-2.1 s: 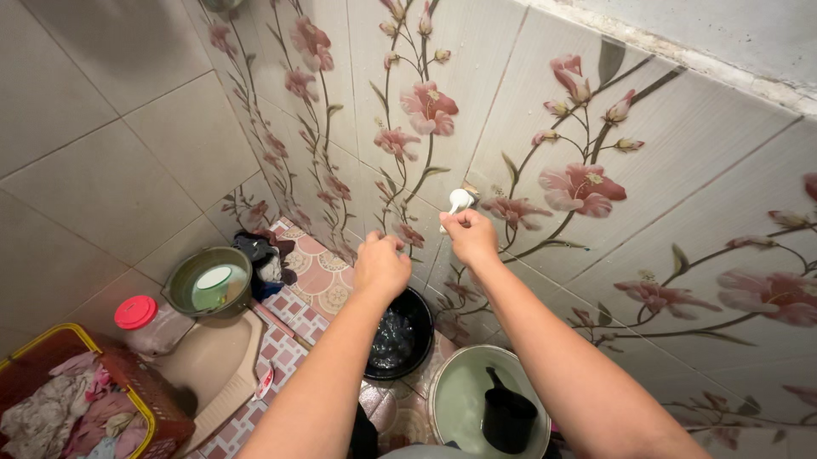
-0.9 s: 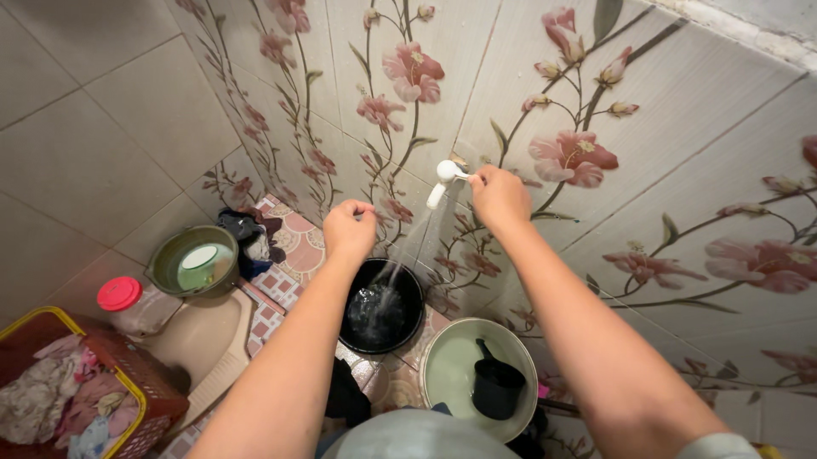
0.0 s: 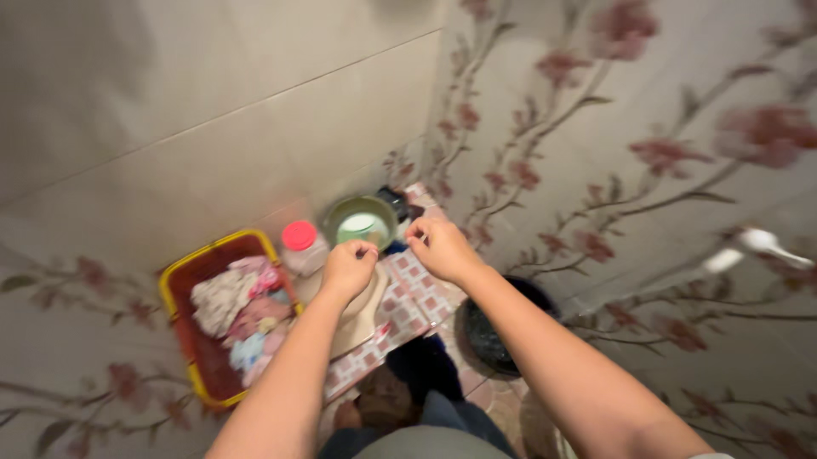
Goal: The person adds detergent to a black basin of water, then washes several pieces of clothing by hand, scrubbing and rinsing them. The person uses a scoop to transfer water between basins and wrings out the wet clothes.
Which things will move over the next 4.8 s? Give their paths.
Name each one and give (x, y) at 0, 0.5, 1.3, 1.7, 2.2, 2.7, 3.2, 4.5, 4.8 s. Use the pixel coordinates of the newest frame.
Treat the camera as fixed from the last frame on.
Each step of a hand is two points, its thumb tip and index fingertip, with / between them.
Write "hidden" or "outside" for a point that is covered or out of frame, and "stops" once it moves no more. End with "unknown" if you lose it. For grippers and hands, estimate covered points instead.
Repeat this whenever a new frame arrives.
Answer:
clear plastic detergent jar: (306, 255) (306, 255) (301, 249) (303, 262) (320, 259) (385, 204) (395, 180) (577, 207) (649, 230)
red jar lid: (299, 235) (299, 235) (298, 234) (301, 244) (332, 242) (444, 188) (477, 161) (777, 274) outside
left hand: (373, 251)/(372, 251) (290, 259)/(295, 259) (273, 267)/(273, 263) (282, 268)/(279, 266) (318, 272)/(304, 255) (342, 202)/(336, 184) (345, 171)/(376, 158) (518, 151)/(545, 164) (587, 171)/(608, 184)
right hand: (411, 241)/(413, 238) (327, 242)/(327, 236) (303, 254)/(295, 223) (303, 265)/(301, 232) (333, 266)/(343, 229) (427, 171)/(438, 174) (465, 131)/(465, 118) (723, 267)/(780, 222) (774, 311)/outside

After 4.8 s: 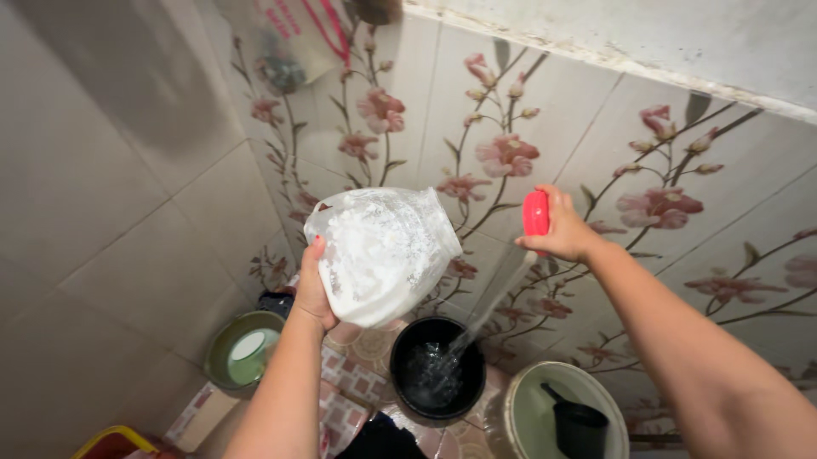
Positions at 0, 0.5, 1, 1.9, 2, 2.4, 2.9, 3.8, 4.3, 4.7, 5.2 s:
clear plastic detergent jar: (380, 252) (397, 235) (413, 264) (430, 261) (430, 257) (426, 245) (423, 241) (412, 242) (409, 241) (412, 257) (423, 253)
red jar lid: (536, 219) (489, 216) (470, 235) (462, 267) hidden hidden hidden hidden hidden hidden hidden
left hand: (318, 238)/(356, 232) (341, 221)/(376, 217) (345, 244)/(381, 236) (362, 240)/(401, 235) (367, 237)/(405, 239) (367, 224)/(403, 226) (361, 223)/(397, 225) (355, 230)/(390, 230) (317, 239)/(383, 246) (361, 250)/(383, 252) (372, 235)/(392, 239)
right hand: (520, 244)/(541, 184) (476, 211)/(493, 183) (478, 210)/(448, 216) (453, 230)/(434, 230) (453, 228)/(435, 228) (441, 231)/(426, 232) (435, 230)/(421, 238) (428, 233)/(411, 222) (406, 229)/(388, 228) (394, 238)/(377, 240) (397, 258)/(382, 264)

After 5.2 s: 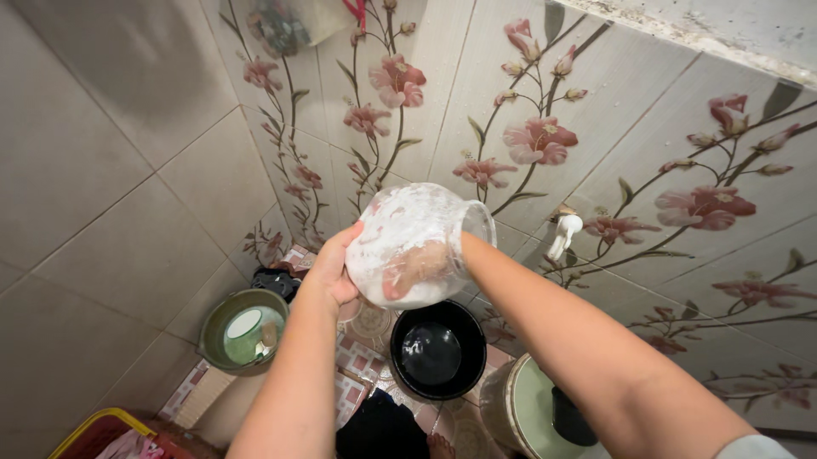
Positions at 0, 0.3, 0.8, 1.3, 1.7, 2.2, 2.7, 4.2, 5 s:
clear plastic detergent jar: (416, 245) (422, 247) (428, 236) (441, 240) (413, 257) (383, 272) (385, 272) (298, 377) (218, 417)
red jar lid: hidden hidden hidden hidden hidden (325, 256) (329, 256) (208, 440) (166, 406)
left hand: (360, 225)/(382, 228) (347, 240)/(394, 246) (362, 227)/(396, 235) (382, 214)/(408, 232) (361, 240)/(385, 255) (332, 258)/(353, 265) (334, 261)/(357, 270) outside (181, 420)/(171, 410)
right hand: (388, 252)/(371, 257) (387, 243)/(370, 248) (399, 218)/(382, 225) (400, 239)/(385, 248) (421, 244)/(410, 251) (461, 258)/(460, 259) (481, 288)/(481, 280) (319, 356)/(326, 354) (226, 393)/(231, 395)

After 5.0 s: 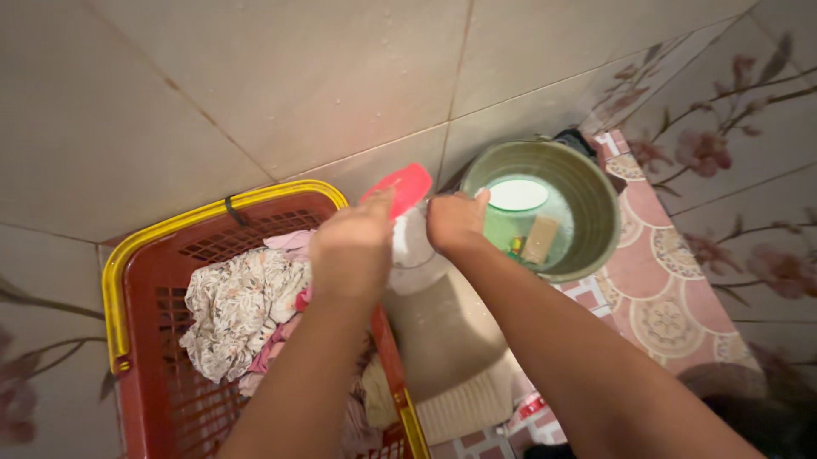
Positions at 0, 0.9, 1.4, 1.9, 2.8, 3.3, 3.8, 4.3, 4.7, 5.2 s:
clear plastic detergent jar: (414, 245) (450, 256) stops
red jar lid: (398, 191) (398, 213) (477, 236) stops
left hand: (386, 221)/(384, 192) (402, 239)/(403, 218) outside/(789, 362) unknown
right hand: (436, 216)/(437, 221) (546, 239)/(541, 235) outside unknown

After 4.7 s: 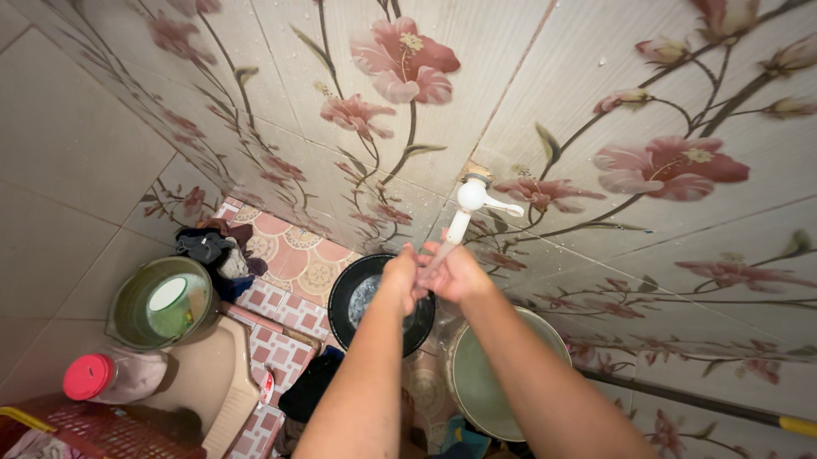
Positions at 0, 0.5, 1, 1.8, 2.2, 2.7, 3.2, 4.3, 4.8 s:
left hand: (408, 248)/(421, 260) (425, 249)/(433, 252) (439, 259)/(442, 254) (442, 246)/(451, 247) (438, 221)/(444, 223) (454, 234)/(458, 231) (421, 245)/(428, 245) (420, 257)/(426, 248) (449, 245)/(451, 246)
right hand: (437, 237)/(423, 242) (428, 236)/(423, 234) (435, 262)/(422, 258) (448, 238)/(446, 246) (442, 227)/(437, 230) (447, 243)/(444, 227) (449, 224)/(442, 233) (439, 240)/(431, 237) (449, 230)/(442, 220)

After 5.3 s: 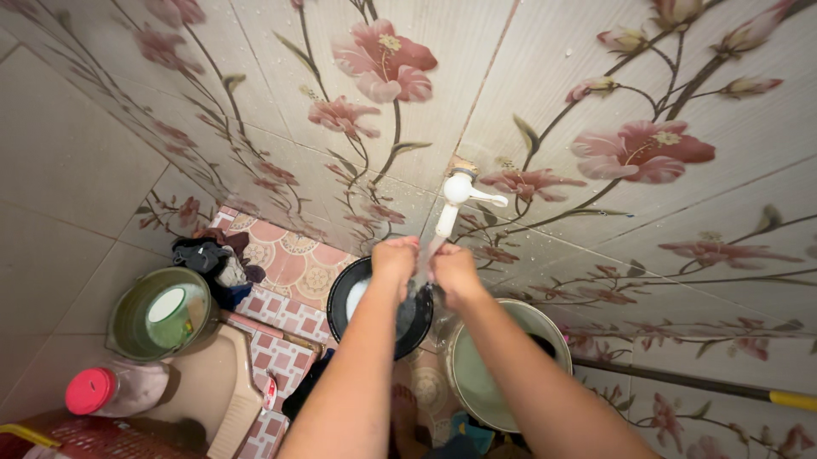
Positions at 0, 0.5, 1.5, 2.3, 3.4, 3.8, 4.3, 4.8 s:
left hand: (415, 245)/(419, 240) (385, 256)/(389, 258) (374, 302)/(381, 294) (410, 265)/(414, 257) (361, 316)/(365, 304) (360, 327)/(365, 316) (337, 422)/(341, 416) outside/(359, 453)
right hand: (429, 254)/(423, 251) (436, 254)/(430, 245) (442, 314)/(438, 300) (474, 261)/(467, 248) (422, 283)/(414, 271) (409, 301)/(403, 289) (394, 369)/(390, 365) (414, 424)/(408, 400)

